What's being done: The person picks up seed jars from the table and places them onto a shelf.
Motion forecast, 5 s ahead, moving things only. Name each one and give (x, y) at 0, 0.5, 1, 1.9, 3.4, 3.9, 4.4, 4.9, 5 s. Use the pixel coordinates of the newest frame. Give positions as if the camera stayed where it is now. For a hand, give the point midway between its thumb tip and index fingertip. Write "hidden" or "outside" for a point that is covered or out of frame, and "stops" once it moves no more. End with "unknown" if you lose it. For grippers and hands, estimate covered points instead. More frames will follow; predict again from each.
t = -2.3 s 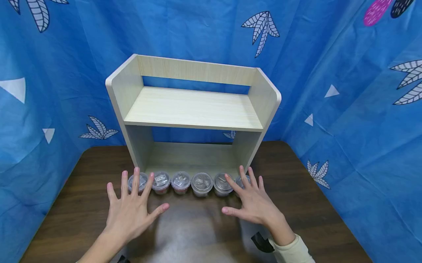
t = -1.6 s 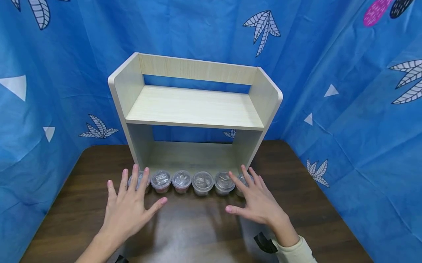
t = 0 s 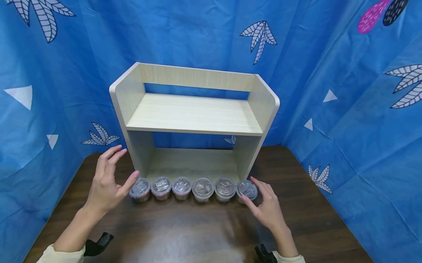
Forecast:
left hand: (127, 162) (123, 155) (119, 147) (115, 134) (114, 121) (112, 116) (111, 111) (111, 106) (111, 105)

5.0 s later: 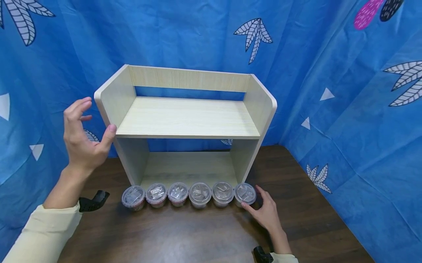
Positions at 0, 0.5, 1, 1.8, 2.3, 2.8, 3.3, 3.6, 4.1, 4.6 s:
left hand: (97, 113) (97, 110) (97, 104) (94, 97) (100, 96) stops

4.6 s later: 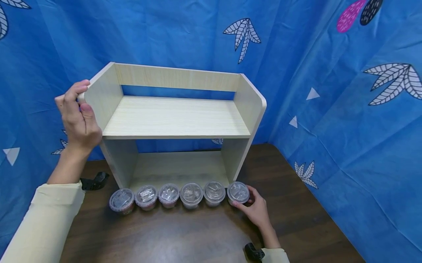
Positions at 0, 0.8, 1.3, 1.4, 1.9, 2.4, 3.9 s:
clear lidded seed jar with yellow label: (238, 194) (241, 192) (242, 190) (242, 191) (243, 189) (243, 186) (246, 178)
right hand: (240, 196) (243, 194) (244, 193) (244, 192) (245, 190) (246, 188) (249, 179)

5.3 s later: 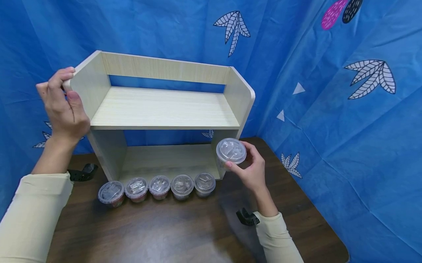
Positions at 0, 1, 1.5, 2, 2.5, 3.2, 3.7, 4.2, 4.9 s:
clear lidded seed jar with yellow label: (231, 153) (234, 139) (235, 130) (234, 122) (228, 119) (226, 116) (223, 113) (221, 110) (221, 109)
right hand: (233, 153) (238, 138) (239, 128) (238, 119) (231, 117) (229, 113) (226, 109) (224, 106) (222, 105)

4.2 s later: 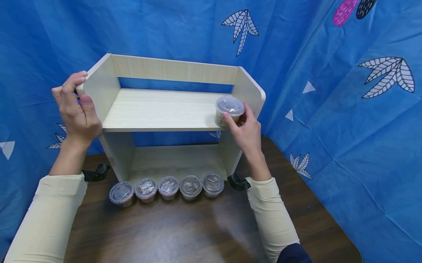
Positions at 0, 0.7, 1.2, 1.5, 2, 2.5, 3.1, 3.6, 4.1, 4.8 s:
right hand: (232, 107) (230, 105) (233, 104) (239, 106) (244, 113) (247, 121) (247, 133) (243, 140) (238, 146) (233, 153)

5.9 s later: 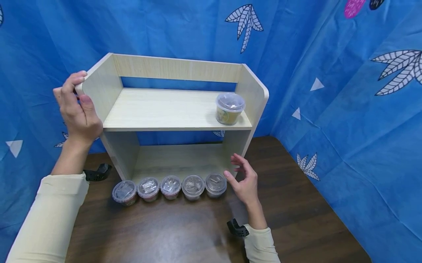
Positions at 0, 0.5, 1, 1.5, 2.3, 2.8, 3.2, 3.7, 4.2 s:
right hand: (230, 165) (228, 168) (225, 172) (224, 175) (218, 182) (215, 185) stops

